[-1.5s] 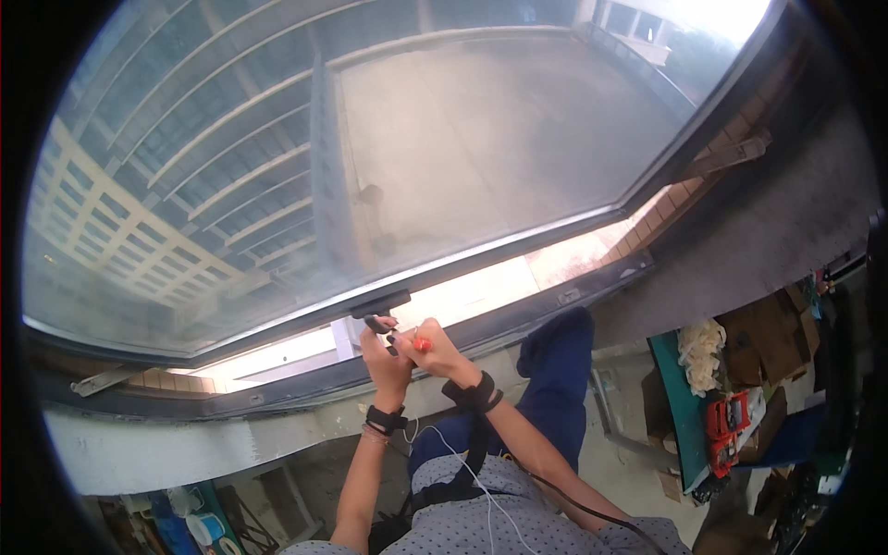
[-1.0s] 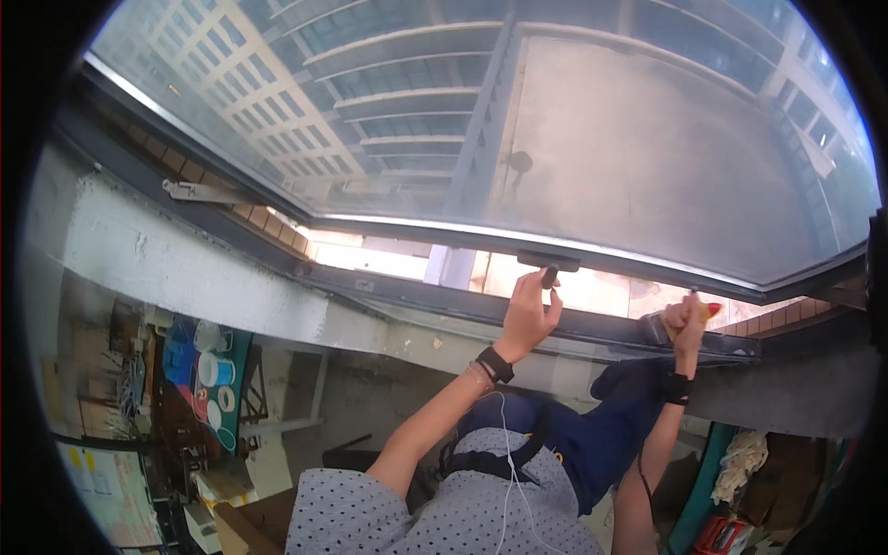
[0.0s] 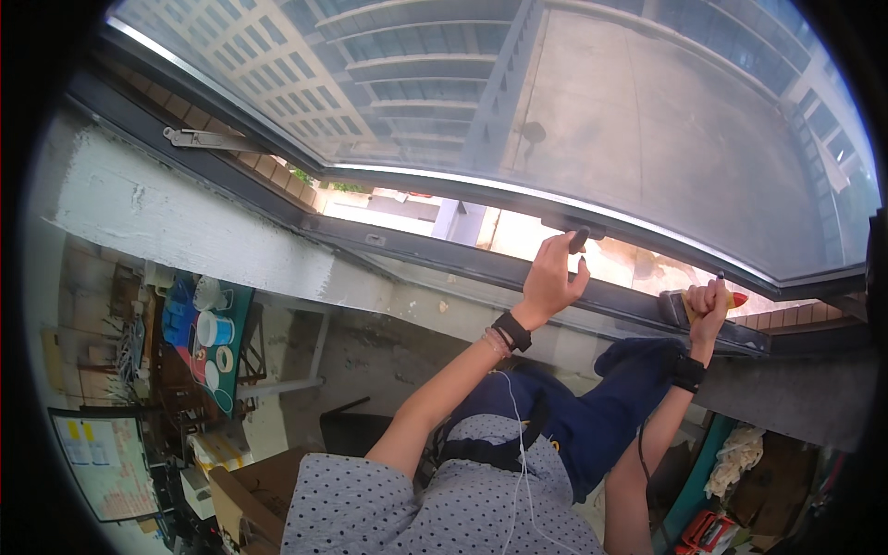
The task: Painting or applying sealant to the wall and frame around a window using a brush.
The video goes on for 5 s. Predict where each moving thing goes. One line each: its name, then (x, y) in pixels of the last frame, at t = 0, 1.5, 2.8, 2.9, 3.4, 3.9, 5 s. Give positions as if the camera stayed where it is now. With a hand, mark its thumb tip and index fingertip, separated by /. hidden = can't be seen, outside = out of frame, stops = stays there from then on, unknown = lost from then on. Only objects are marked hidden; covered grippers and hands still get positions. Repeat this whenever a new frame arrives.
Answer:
yellow paintbrush with red tip: (702, 304) (623, 284) (625, 287) (619, 278) (704, 305) (624, 291) (679, 295)
right hand: (720, 278)/(713, 307) (613, 264)/(616, 280) (613, 257)/(618, 283) (602, 249)/(601, 281) (714, 276)/(704, 302) (611, 264)/(613, 290) (679, 266)/(674, 293)

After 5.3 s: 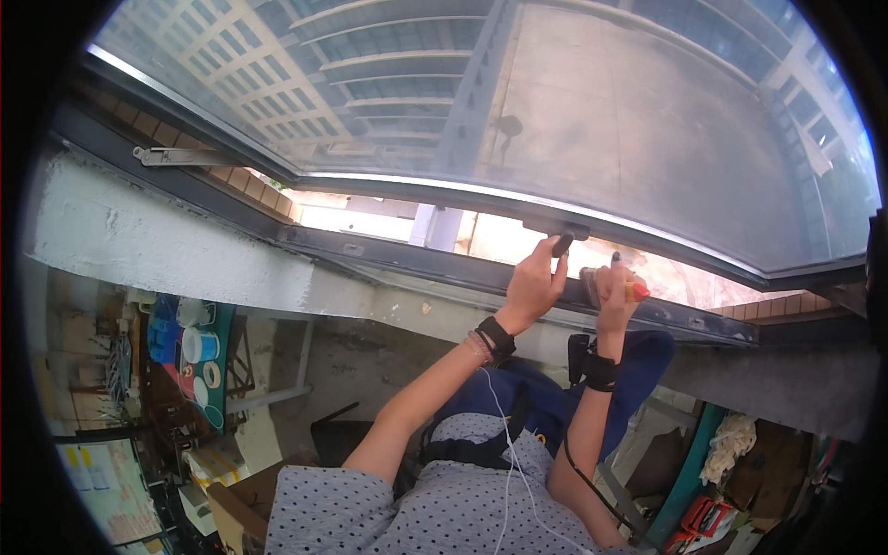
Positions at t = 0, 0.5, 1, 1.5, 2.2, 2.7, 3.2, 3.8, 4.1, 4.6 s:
yellow paintbrush with red tip: (616, 289) (686, 304) (625, 294) (651, 291) (701, 308) (588, 298) (691, 303) (616, 291) (629, 288) (701, 307)
right hand: (615, 260)/(609, 294) (701, 280)/(689, 307) (612, 265)/(611, 294) (671, 263)/(663, 290) (713, 283)/(703, 307) (577, 273)/(581, 291) (698, 276)/(691, 301) (599, 264)/(600, 293) (623, 268)/(622, 298) (706, 281)/(696, 299)

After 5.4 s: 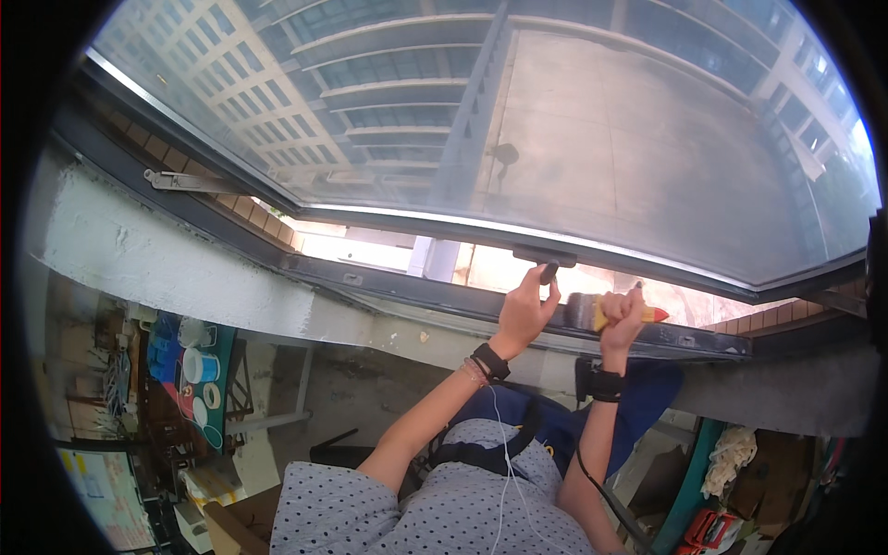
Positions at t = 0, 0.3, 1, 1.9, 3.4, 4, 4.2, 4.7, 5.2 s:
yellow paintbrush with red tip: (616, 314) (671, 319) (604, 301) (641, 311) (588, 294) (699, 318) (641, 309) (617, 311) (656, 320)
right hand: (639, 288)/(629, 315) (680, 288)/(670, 317) (615, 273)/(607, 303) (636, 285)/(632, 309) (582, 268)/(578, 296) (700, 292)/(691, 316) (634, 286)/(632, 308) (635, 285)/(623, 310) (651, 292)/(648, 313)

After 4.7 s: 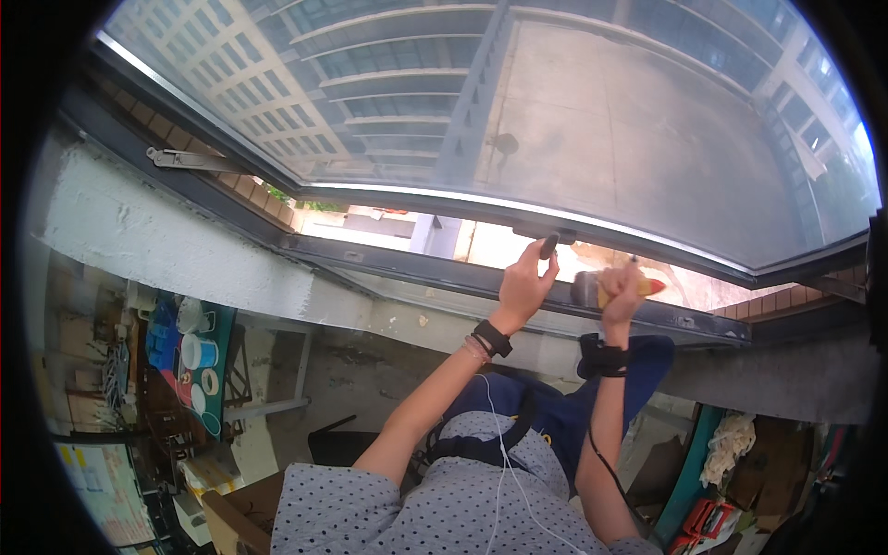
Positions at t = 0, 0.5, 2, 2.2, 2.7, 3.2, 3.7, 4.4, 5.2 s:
yellow paintbrush with red tip: (616, 289) (655, 299) (578, 277) (611, 286) (683, 299) (577, 287) (647, 296) (589, 286) (659, 296)
left hand: (553, 257)/(547, 245) (553, 257)/(547, 246) (553, 260)/(546, 243) (552, 256)/(546, 245) (553, 256)/(548, 245) (553, 259)/(548, 243) (554, 260)/(550, 244) (556, 278)/(550, 241) (556, 271)/(553, 248)
right hand: (634, 264)/(622, 288) (649, 271)/(646, 292) (566, 251)/(561, 275) (614, 259)/(604, 285) (679, 271)/(668, 292) (567, 259)/(562, 280) (650, 270)/(642, 296) (578, 259)/(574, 286) (650, 271)/(645, 289)

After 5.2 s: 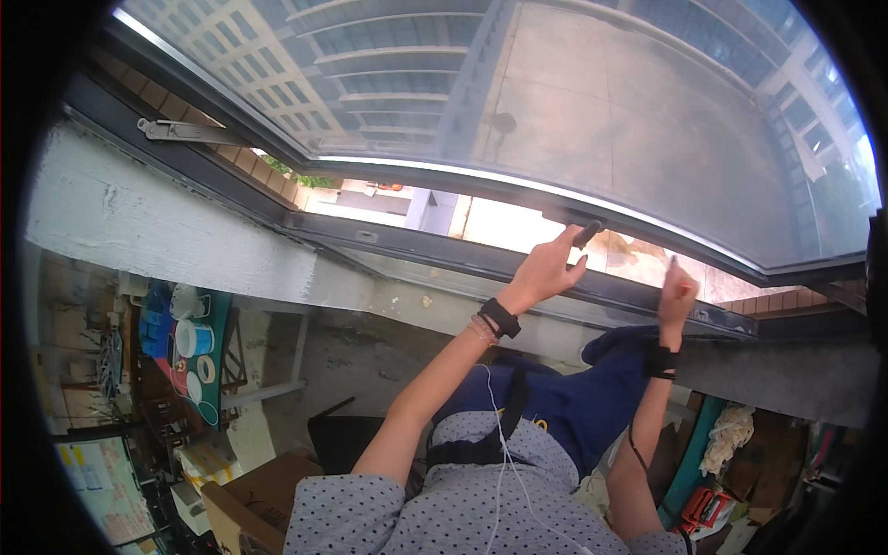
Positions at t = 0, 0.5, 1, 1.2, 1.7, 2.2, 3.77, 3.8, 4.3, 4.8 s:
yellow paintbrush with red tip: (681, 290) (644, 284) (633, 282) (632, 282) (629, 281) (627, 280) (709, 289) (700, 287) (631, 278) (700, 283)
right hand: (674, 264)/(667, 282) (637, 252)/(637, 274) (627, 255)/(628, 276) (624, 256)/(628, 277) (621, 256)/(626, 275) (619, 257)/(625, 276) (713, 264)/(701, 284) (703, 261)/(691, 281) (649, 252)/(637, 278) (699, 258)/(688, 277)

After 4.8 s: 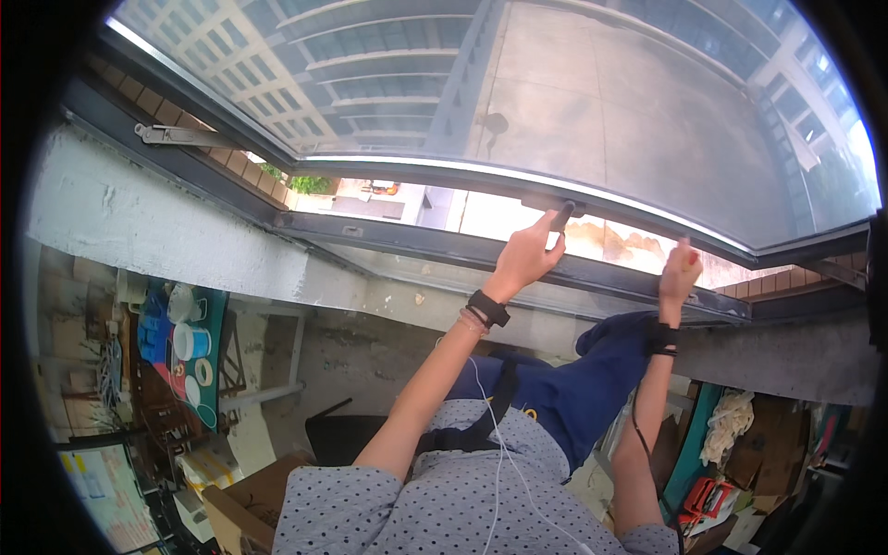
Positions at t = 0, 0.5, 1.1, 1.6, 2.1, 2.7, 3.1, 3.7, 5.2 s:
yellow paintbrush with red tip: (685, 264) (603, 256) (662, 273) (570, 257) (671, 283) (672, 286) (604, 262) (651, 277) (656, 284)
right hand: (683, 239)/(673, 259) (608, 228)/(599, 256) (660, 247)/(651, 264) (566, 232)/(560, 244) (682, 260)/(667, 282) (684, 269)/(669, 291) (620, 243)/(605, 266) (676, 262)/(661, 284) (680, 267)/(663, 287)

